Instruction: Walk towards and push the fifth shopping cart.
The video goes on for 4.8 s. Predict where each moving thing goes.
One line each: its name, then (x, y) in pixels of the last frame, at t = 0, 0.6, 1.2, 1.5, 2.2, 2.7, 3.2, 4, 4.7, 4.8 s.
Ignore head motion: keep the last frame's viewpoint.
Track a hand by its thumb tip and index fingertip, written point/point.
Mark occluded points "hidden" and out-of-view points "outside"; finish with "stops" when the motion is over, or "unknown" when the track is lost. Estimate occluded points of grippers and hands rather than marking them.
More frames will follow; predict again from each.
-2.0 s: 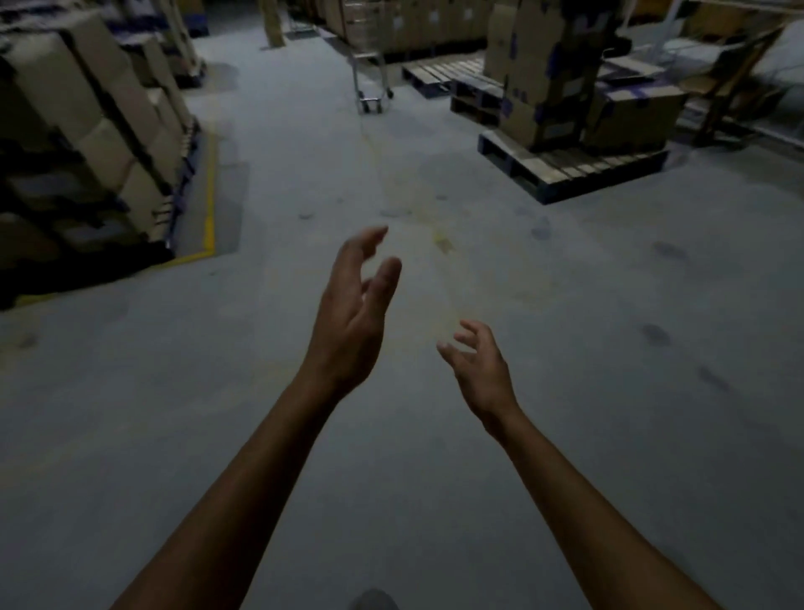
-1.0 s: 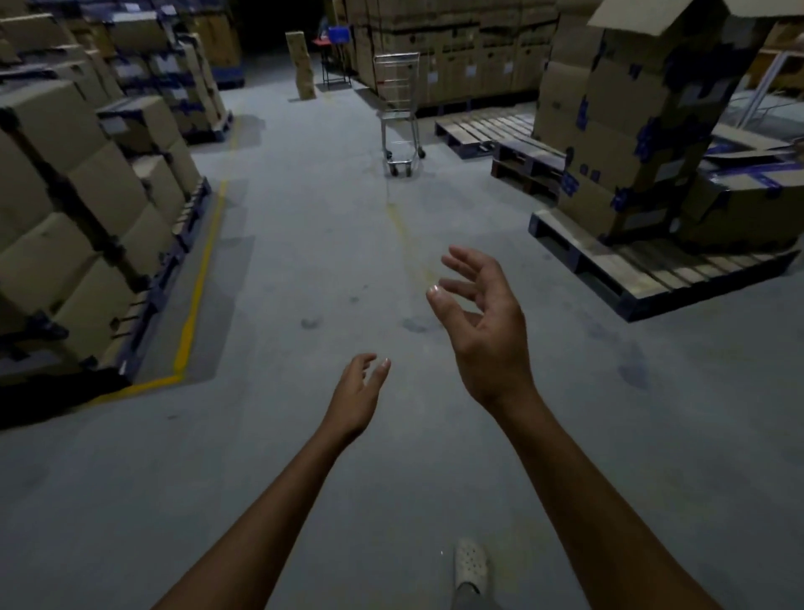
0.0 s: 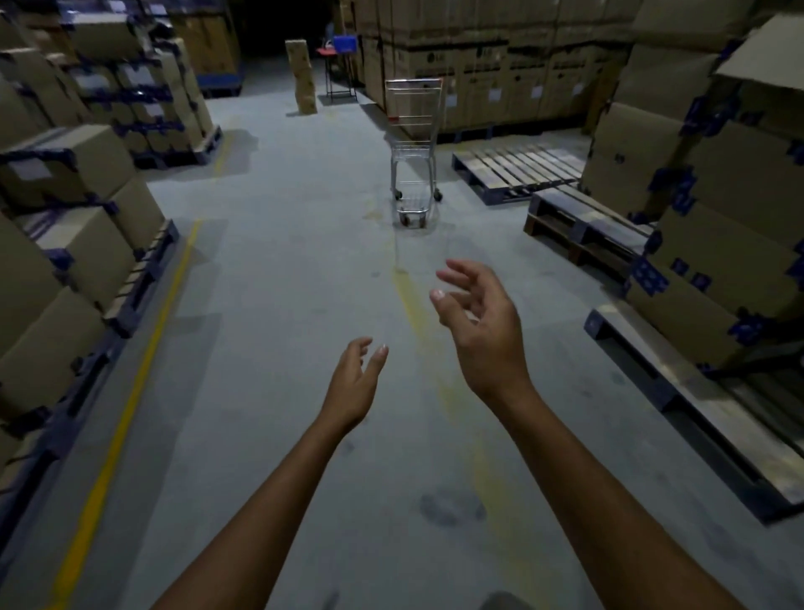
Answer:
left hand: (384, 346)/(376, 341) (390, 112)/(386, 111) (353, 110)/(350, 114) (354, 125)/(351, 132) (349, 51)/(346, 48) (342, 85)/(339, 86) (364, 67)/(365, 66) (393, 75)/(398, 77) (386, 76)/(394, 84) (384, 76)/(391, 85)
right hand: (437, 287)/(449, 262) (411, 166)/(417, 164) (363, 112)/(367, 109) (359, 66)/(362, 62) (358, 90)/(361, 91) (348, 55)/(352, 54) (374, 68)/(379, 67) (382, 79)/(387, 80) (378, 83)/(384, 86) (380, 84)/(384, 88)

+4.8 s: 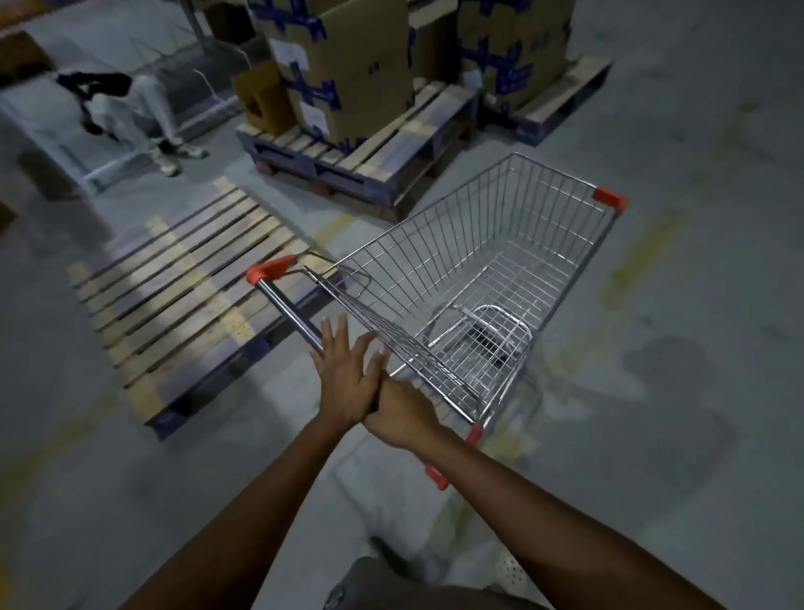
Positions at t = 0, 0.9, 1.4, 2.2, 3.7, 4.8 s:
wire shopping cart with red handle ends: (465, 296) (527, 280) (601, 237) (757, 148) outside outside
left hand: (380, 344)/(378, 330) (383, 317)/(379, 305) (499, 246)/(482, 234) (738, 108)/(725, 98) outside outside
right hand: (363, 410)/(371, 385) (389, 337)/(418, 348) (502, 245)/(535, 262) (772, 114)/outside outside outside

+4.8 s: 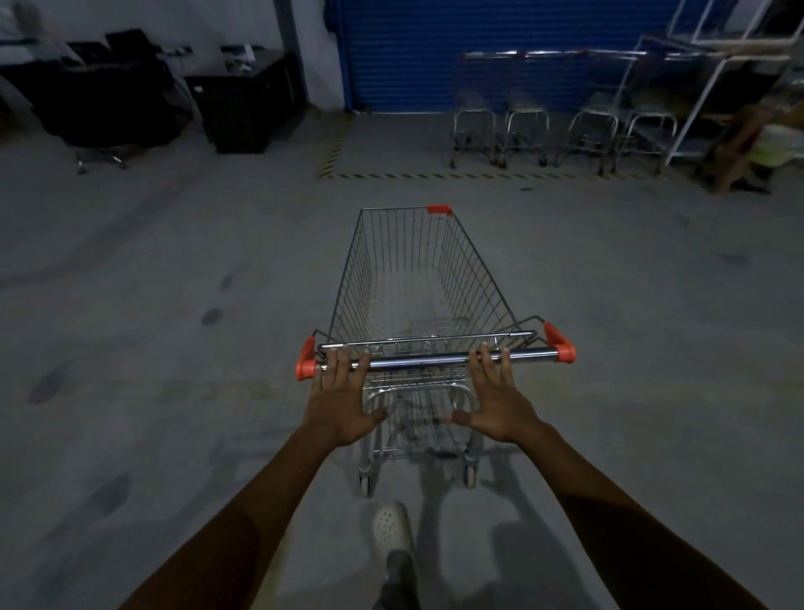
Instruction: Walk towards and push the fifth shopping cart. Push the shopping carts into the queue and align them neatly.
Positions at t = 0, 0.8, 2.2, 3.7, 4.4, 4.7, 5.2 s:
wire shopping cart with red handle ends: (417, 302) (429, 134) (423, 64) (410, 45) (403, 41) (429, 118) (429, 118)
left hand: (389, 405)/(364, 349) (417, 177)/(402, 159) (415, 89)/(408, 80) (400, 63)/(396, 56) (400, 52)/(397, 52) (420, 19)/(421, 18) outside
right hand: (446, 413)/(475, 349) (447, 179)/(456, 158) (435, 88)/(440, 78) (415, 57)/(419, 59) (410, 52)/(415, 50) (418, 27)/(426, 19) (464, 3)/outside

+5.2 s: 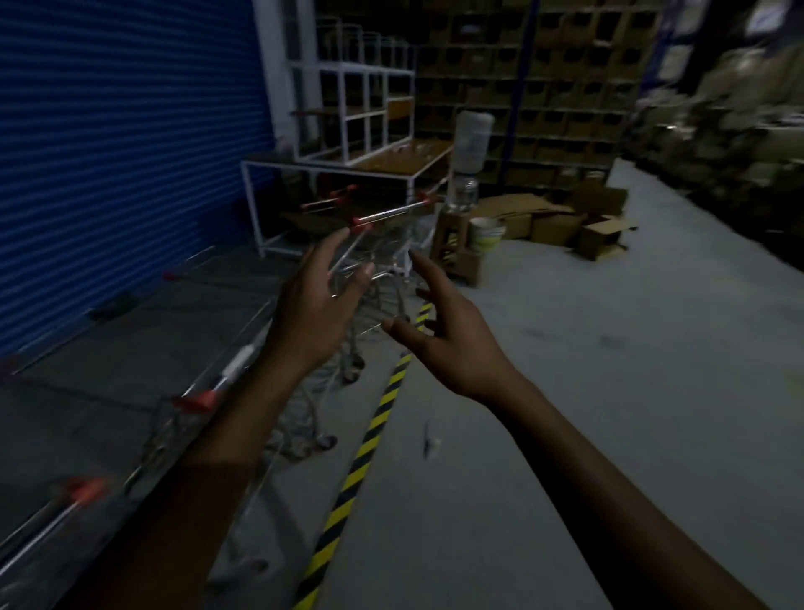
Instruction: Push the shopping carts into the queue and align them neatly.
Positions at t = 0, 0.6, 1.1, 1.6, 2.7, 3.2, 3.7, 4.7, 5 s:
wire shopping cart with white-taped handle: (374, 224) (374, 224) (374, 224) (374, 224) (381, 222) (372, 218) (368, 212) (393, 212) (395, 211)
left hand: (370, 261)/(353, 225) (424, 223)/(421, 210) (445, 171)/(443, 164) (464, 168)/(460, 164) (437, 187)/(429, 193) (433, 181)/(423, 191) (424, 181)/(417, 189) (452, 182)/(444, 192) (453, 181)/(445, 191)
right hand: (385, 314)/(416, 245) (462, 242)/(477, 211) (464, 180)/(476, 165) (482, 170)/(485, 160) (447, 185)/(439, 175) (442, 184)/(430, 180) (435, 182)/(423, 178) (453, 176)/(447, 180) (453, 178)/(447, 182)

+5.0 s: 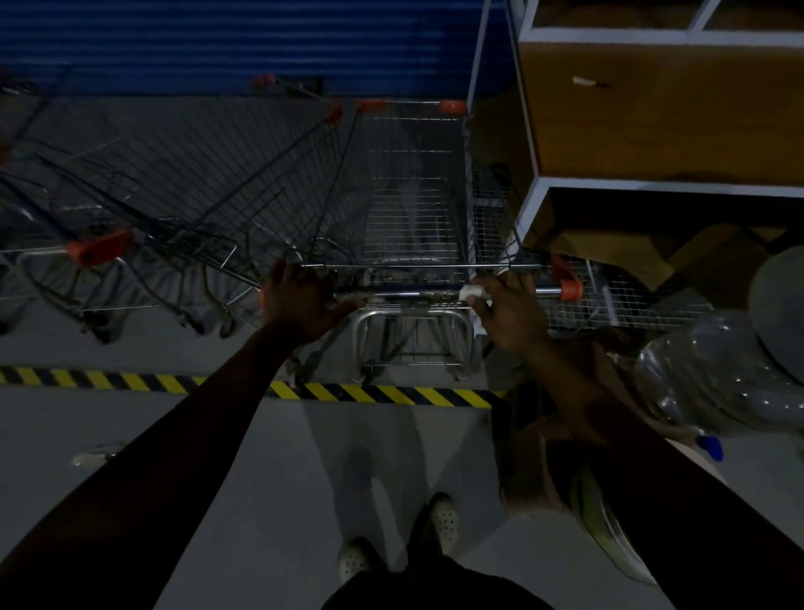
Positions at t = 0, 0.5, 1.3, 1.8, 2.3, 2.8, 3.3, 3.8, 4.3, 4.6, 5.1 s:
wire shopping cart with labelled handle: (207, 201) (207, 201) (207, 201) (210, 196) (239, 193) (272, 151) (261, 159) (258, 192) (263, 201) (258, 210) (250, 219)
left hand: (358, 300)/(325, 296) (354, 309)/(322, 303) (135, 193)/(130, 177) outside (10, 204)/(32, 179) (106, 147)/(102, 157) (114, 177)/(114, 182) unknown
right hand: (472, 296)/(479, 287) (467, 306)/(478, 300) (276, 222)/(307, 177) outside/(4, 214) (101, 248)/(111, 235) (198, 159)/(234, 165) (193, 177)/(235, 178) (152, 253)/(220, 248) (170, 268)/(214, 255) (153, 283)/(216, 277) (139, 296)/(217, 296)

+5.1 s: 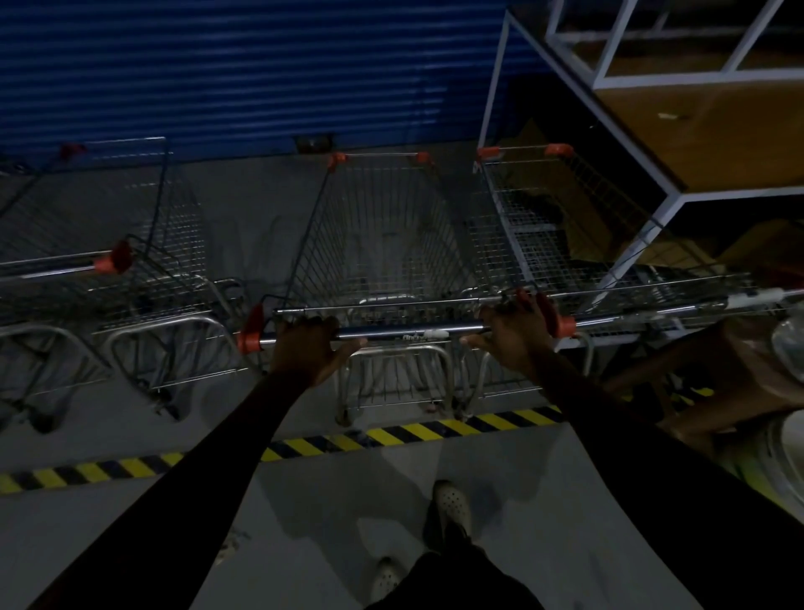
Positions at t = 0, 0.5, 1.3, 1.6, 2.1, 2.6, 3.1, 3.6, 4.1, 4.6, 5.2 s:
wire shopping cart with one red front corner: (107, 241) (107, 241) (107, 241) (107, 241) (107, 241) (107, 241) (107, 241) outside outside (18, 217) (65, 229)
left hand: (365, 342)/(331, 339) (363, 351)/(330, 344) (549, 355)/(526, 320) (553, 342)/(522, 318) (555, 340)/(528, 319) (427, 317)/(381, 280) outside outside (31, 282)/(20, 266) (96, 272)/(95, 266) (140, 298)/(138, 295)
right hand: (459, 337)/(488, 331) (458, 340)/(487, 326) (576, 348)/(570, 308) (558, 338)/(563, 327) (559, 339)/(563, 325) (438, 346)/(439, 271) (46, 356)/outside outside (84, 289)/(79, 258) (116, 258)/(125, 250) (164, 292)/(166, 281)

